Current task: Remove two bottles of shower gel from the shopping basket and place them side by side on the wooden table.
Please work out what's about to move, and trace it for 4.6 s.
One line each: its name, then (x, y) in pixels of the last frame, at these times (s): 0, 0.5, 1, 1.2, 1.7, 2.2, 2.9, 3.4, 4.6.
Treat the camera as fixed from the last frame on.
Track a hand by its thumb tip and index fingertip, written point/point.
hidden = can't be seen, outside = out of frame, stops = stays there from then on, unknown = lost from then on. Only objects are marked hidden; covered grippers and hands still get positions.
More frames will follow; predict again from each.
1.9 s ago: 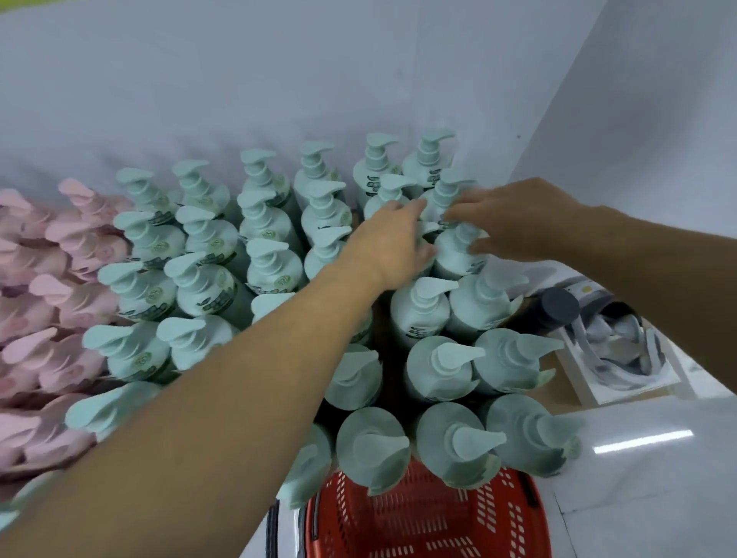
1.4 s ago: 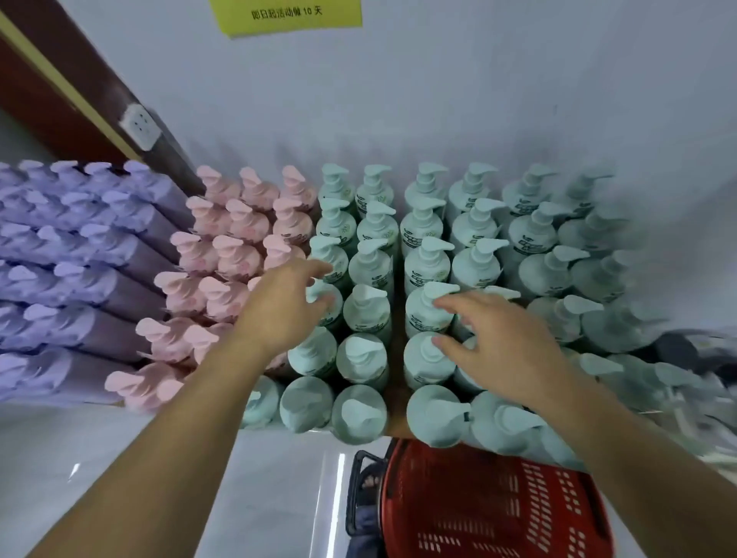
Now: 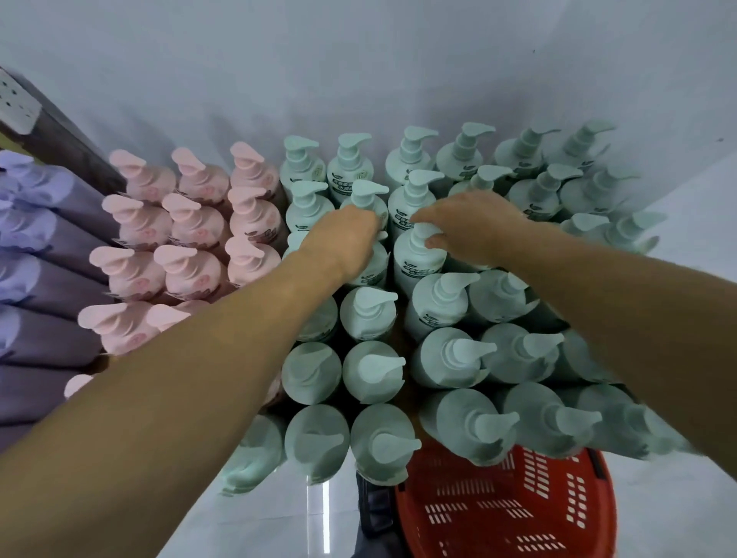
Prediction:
mint green pump bottle: (466, 425) (466, 425) (466, 425) (458, 423) (451, 430) (466, 437) (467, 443) (455, 426) (456, 427)
mint green pump bottle: (541, 420) (541, 420) (541, 420) (541, 420) (541, 420) (541, 420) (543, 430) (530, 417) (521, 423)
left hand: (364, 238)/(363, 242) (366, 243)/(365, 222) (387, 470)/(396, 428) (385, 449)/(386, 432) (389, 447)/(387, 424) (391, 470)/(384, 417) (513, 453)/(427, 423) (484, 445)/(427, 410) (648, 484)/(577, 429)
right hand: (422, 239)/(412, 217) (432, 238)/(414, 206) (497, 502)/(482, 442) (493, 466)/(476, 420) (465, 444)/(455, 411) (600, 518)/(604, 477) (522, 451)/(601, 388) (502, 451)/(551, 398) (671, 469)/(726, 430)

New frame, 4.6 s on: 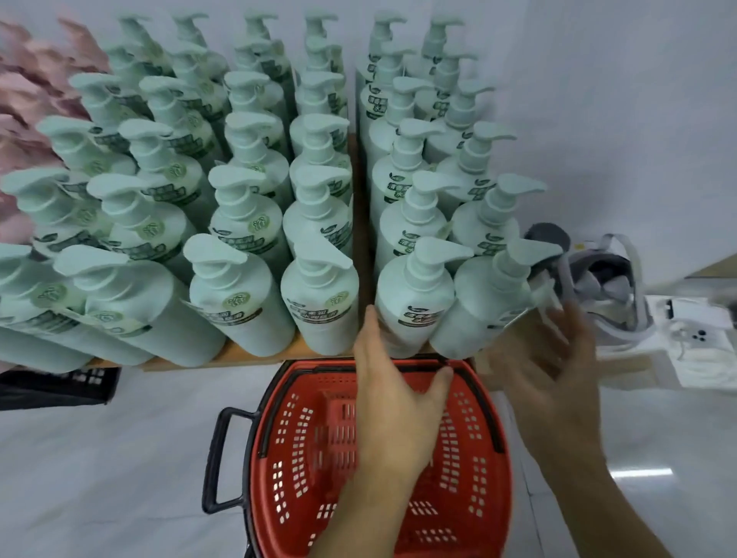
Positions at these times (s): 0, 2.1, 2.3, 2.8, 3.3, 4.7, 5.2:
mint green pump bottle: (144, 311) (144, 311) (144, 311) (145, 305) (147, 305) (167, 305) (150, 307)
mint green pump bottle: (60, 313) (60, 313) (60, 313) (78, 301) (79, 302) (52, 304) (52, 304)
left hand: (459, 366)/(383, 302) (73, 365)/(4, 349) (84, 350)/(34, 325) (107, 328)/(47, 312) (124, 336)/(64, 326) (26, 339)/outside outside
right hand: (487, 348)/(546, 296) (126, 427)/(168, 359) (101, 380)/(167, 312) (121, 342)/(178, 292) (121, 347)/(186, 295) (145, 349)/(197, 310) (127, 363)/(196, 316)

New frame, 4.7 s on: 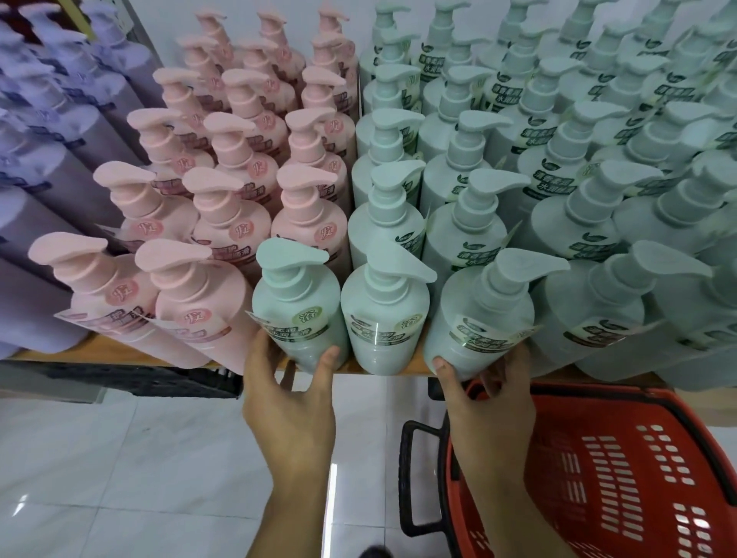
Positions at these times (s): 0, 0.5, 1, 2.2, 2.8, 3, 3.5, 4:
mint green pump bottle: (458, 167) (458, 167) (458, 167) (458, 167) (458, 167) (458, 167) (459, 183) (457, 179)
left hand: (334, 347)/(278, 317) (318, 364)/(278, 336) (423, 187)/(402, 154) (508, 203)/(502, 154) (499, 210)/(505, 188) (506, 123)/(507, 109) (478, 152)/(469, 134) (480, 149)/(491, 128)
right hand: (435, 364)/(491, 324) (431, 380)/(498, 332) (514, 118)/(504, 89) (612, 177)/(588, 155) (600, 185)/(577, 163) (616, 174)/(589, 144) (570, 126)/(544, 108) (571, 126)/(546, 107)

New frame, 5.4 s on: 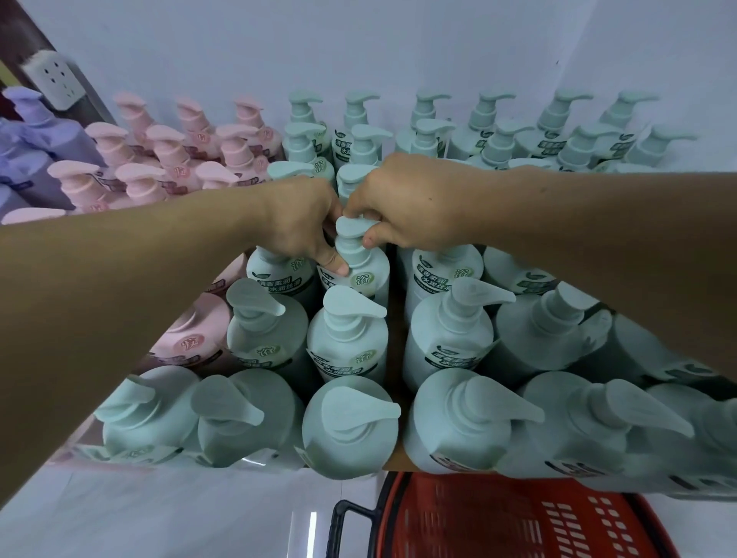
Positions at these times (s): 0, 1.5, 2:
left hand: (351, 274)/(347, 256) (564, 246)/(550, 236) (557, 243)/(548, 223)
right hand: (358, 245)/(364, 227) (686, 243)/(654, 220) (667, 240)/(636, 214)

